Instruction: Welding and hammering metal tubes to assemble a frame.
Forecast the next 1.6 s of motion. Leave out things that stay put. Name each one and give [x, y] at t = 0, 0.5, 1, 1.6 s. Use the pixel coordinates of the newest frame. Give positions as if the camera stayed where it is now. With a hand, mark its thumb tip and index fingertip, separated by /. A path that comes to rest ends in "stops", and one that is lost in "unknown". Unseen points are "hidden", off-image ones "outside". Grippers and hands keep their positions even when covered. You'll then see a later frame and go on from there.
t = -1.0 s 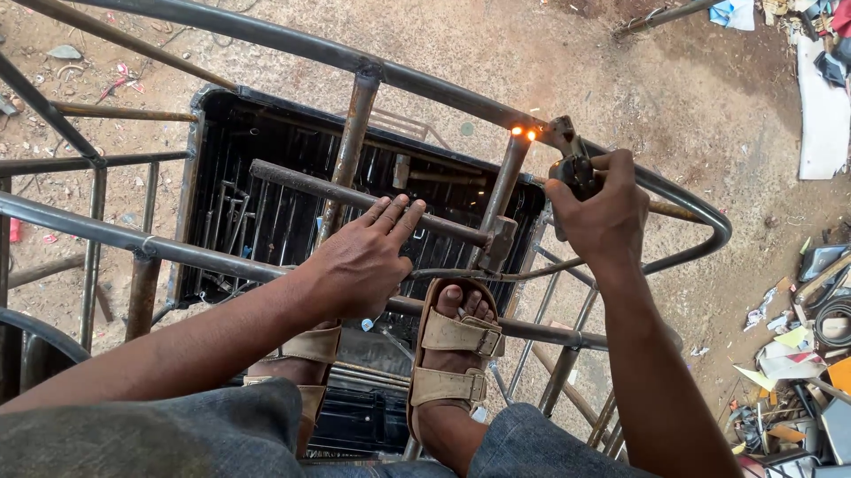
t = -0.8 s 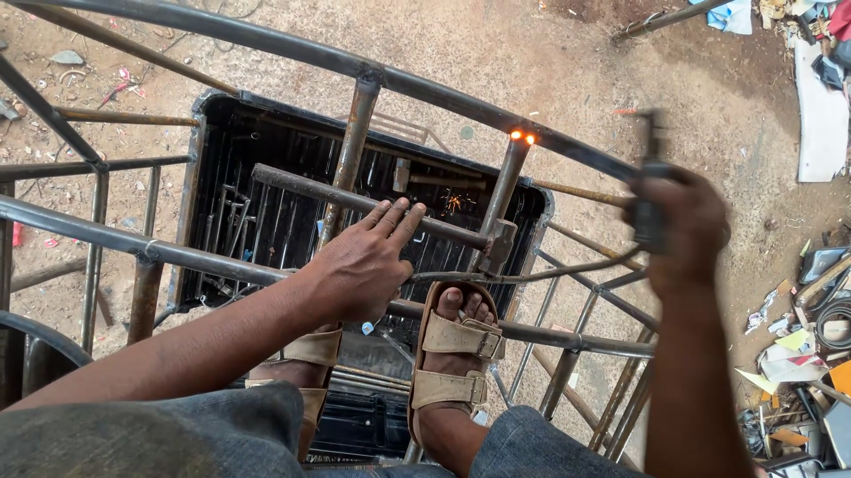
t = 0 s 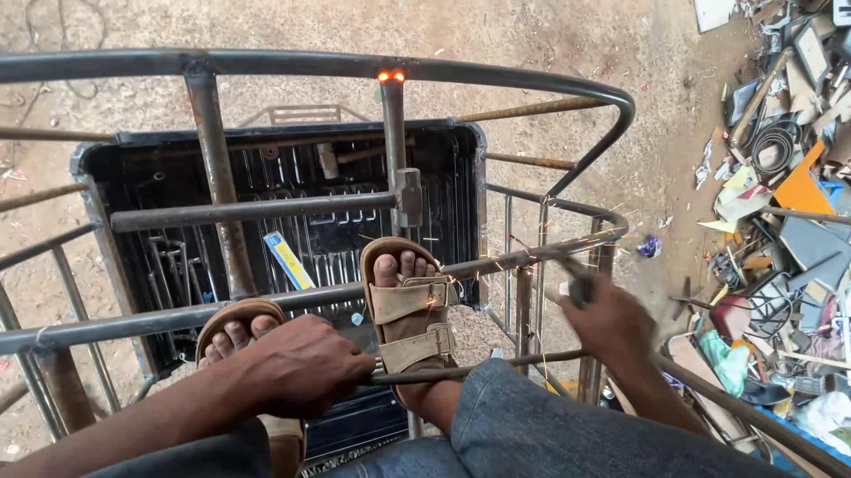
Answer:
welding electrode holder: [577, 280] [537, 309] [489, 326] [406, 326]
black welding cable: [445, 373] [413, 370] [391, 328] hidden
left hand: [352, 382]/[342, 377] [370, 397]/[359, 388] [325, 363]/[334, 346] [318, 393]/[314, 389]
right hand: [561, 301]/[583, 294] [556, 301]/[540, 319] [472, 373]/[476, 392] [415, 362]/[423, 373]

